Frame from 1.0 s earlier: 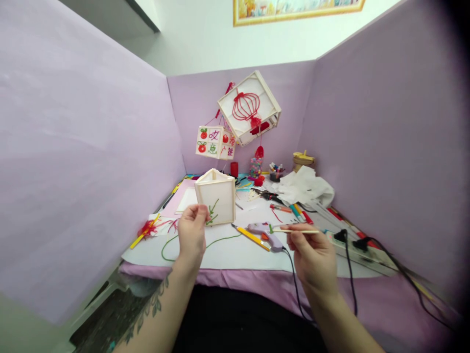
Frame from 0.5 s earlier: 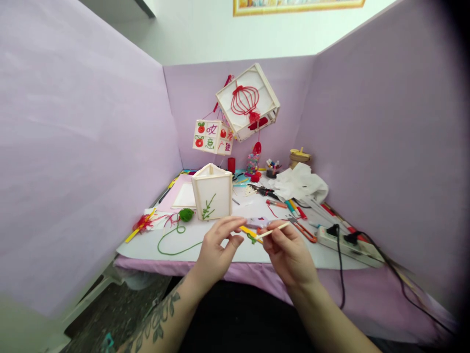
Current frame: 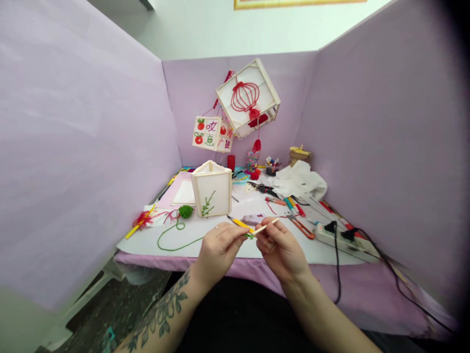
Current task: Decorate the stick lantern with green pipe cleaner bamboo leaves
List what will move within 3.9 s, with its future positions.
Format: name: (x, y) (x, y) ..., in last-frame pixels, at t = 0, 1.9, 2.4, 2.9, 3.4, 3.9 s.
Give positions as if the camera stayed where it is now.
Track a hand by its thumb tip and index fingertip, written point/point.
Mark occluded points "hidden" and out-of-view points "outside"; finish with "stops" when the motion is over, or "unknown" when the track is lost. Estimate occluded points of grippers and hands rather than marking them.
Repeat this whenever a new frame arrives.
triangular stick lantern with green bamboo design: (212, 190) (211, 190) (230, 183) (246, 177) (237, 178) (228, 181)
thin wooden stick: (264, 227) (249, 209) stops
small green leaf loop: (250, 235) (213, 234) stops
left hand: (244, 237)/(251, 233) (210, 239)/(214, 237) stops
right hand: (267, 225)/(263, 224) (219, 179)/(217, 171) unknown

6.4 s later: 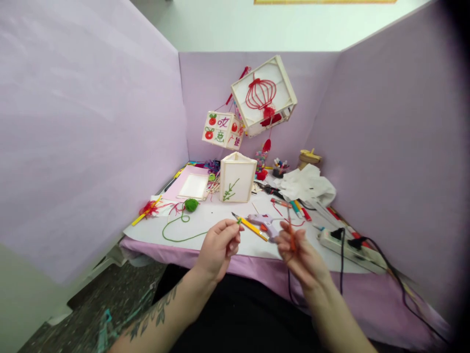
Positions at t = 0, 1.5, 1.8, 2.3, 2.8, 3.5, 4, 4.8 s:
small green leaf loop: (239, 222) (251, 239) (247, 239) (235, 228) (253, 249) stops
orange thread snips: (292, 235) (256, 243) (256, 241) (300, 239) (310, 242) stops
left hand: (240, 225)/(240, 230) (248, 242)/(251, 248) (246, 241)/(248, 247) (238, 232)/(237, 237) (255, 252)/(250, 258) (251, 250)/(250, 250) (250, 252)/(254, 248) (248, 251)/(251, 253)
right hand: (297, 227)/(283, 226) (255, 245)/(252, 254) (254, 242)/(256, 258) (299, 238)/(301, 238) (257, 248)/(255, 247) (259, 248)/(260, 255) (258, 249)/(257, 256) (257, 250)/(255, 256)

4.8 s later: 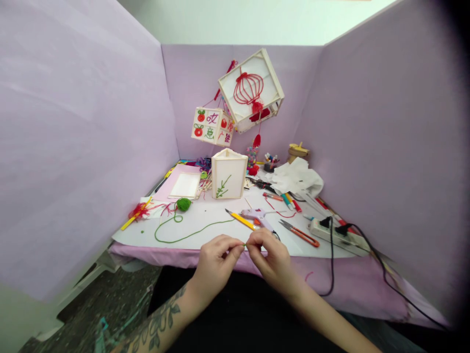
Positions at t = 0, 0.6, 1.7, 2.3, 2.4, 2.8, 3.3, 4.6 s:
triangular stick lantern with green bamboo design: (229, 175) (229, 175) (229, 175) (229, 174) (230, 174) (239, 147) (240, 173) (281, 128)
small green leaf loop: (245, 245) (215, 227) (211, 197) (215, 182) (216, 179) (220, 163) (232, 149) hidden
lilac hot glue gun: (257, 218) (257, 218) (257, 185) (253, 169) (255, 169) (282, 144) (286, 160) hidden
left hand: (242, 247)/(245, 249) (213, 229)/(216, 229) (211, 199)/(212, 200) (221, 180)/(220, 183) (221, 180)/(221, 184) (222, 160)/(219, 166) (236, 155)/(232, 157) (259, 126)/(262, 132)
right hand: (250, 245)/(249, 252) (281, 224)/(276, 225) (256, 192)/(256, 197) (252, 174)/(246, 173) (253, 173)/(248, 175) (281, 150)/(272, 165) (287, 158)/(285, 176) unknown

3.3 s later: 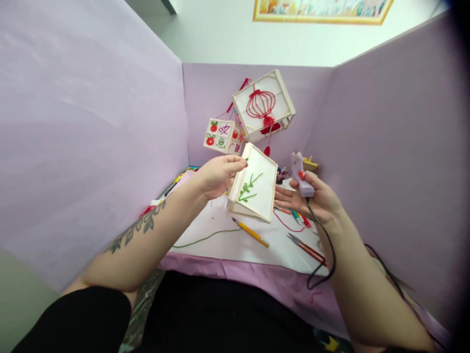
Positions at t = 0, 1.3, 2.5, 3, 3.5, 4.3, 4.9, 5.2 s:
triangular stick lantern with green bamboo design: (253, 183) (296, 143) (241, 232) (246, 230) (241, 234) stops
small green leaf loop: (247, 160) hidden hidden hidden hidden hidden (229, 247) (225, 231)
lilac hot glue gun: (301, 175) hidden (285, 214) (294, 224) (294, 231) (266, 239) (289, 224) (282, 221)
left hand: (250, 166)/(246, 168) (273, 140)/(276, 146) (242, 188)/(237, 188) (216, 194)/(215, 198) unknown

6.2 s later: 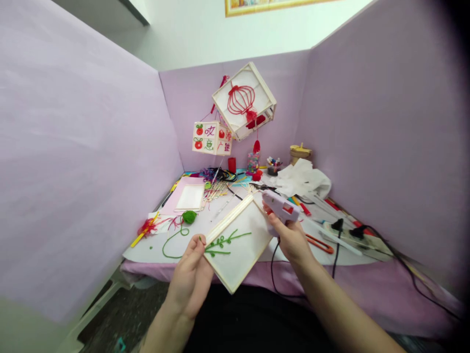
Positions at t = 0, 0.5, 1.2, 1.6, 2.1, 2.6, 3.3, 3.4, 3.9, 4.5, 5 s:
triangular stick lantern with green bamboo design: (238, 242) (226, 220) (228, 218) (229, 218) (229, 218) (229, 218) (228, 218) (228, 218) (201, 214) (219, 217) (211, 215)
lilac hot glue gun: (281, 207) (255, 245) (243, 251) (244, 249) (243, 249) (244, 250) (246, 251) (246, 253) (274, 208) (237, 225) (237, 225)
left hand: (206, 239)/(202, 243) (189, 244)/(188, 252) (194, 265)/(193, 273) (195, 267)/(194, 275) (194, 267)/(194, 276) (194, 268)/(193, 277) (192, 268)/(192, 278) (191, 266)/(191, 275) (171, 245)/(170, 252) (195, 252)/(194, 258) (211, 262)/(215, 265)
right hand: (270, 213)/(268, 207) (246, 252)/(247, 250) (235, 253)/(241, 259) (236, 252)/(242, 257) (236, 252)/(240, 254) (236, 252)/(241, 256) (237, 253)/(243, 259) (237, 260)/(246, 263) (270, 210)/(277, 212) (236, 241)/(232, 241) (213, 262)/(203, 266)

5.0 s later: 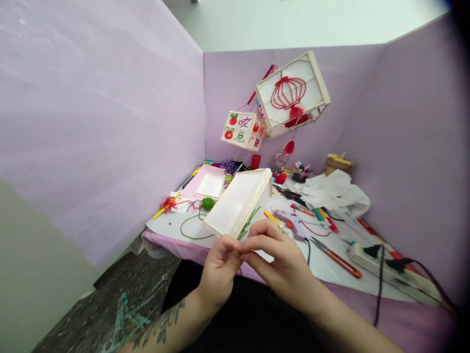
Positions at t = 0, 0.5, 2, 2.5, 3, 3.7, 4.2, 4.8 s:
triangular stick lantern with green bamboo design: (239, 205) (242, 205) (235, 207) (251, 224) (262, 250) (264, 252) (265, 253) (268, 254)
small green leaf loop: hidden hidden (243, 248) (258, 234) (260, 237) stops
left hand: (239, 250)/(240, 254) (234, 248)/(237, 246) (239, 244)/(238, 248) (230, 242)/(230, 239) (234, 236)/(237, 231) stops
right hand: (245, 251)/(237, 252) (259, 238)/(260, 246) (250, 252)/(246, 249) (263, 234)/(262, 242) (265, 233)/(266, 241) (263, 233)/(265, 240) (264, 233)/(266, 237) (279, 238)/(279, 249)

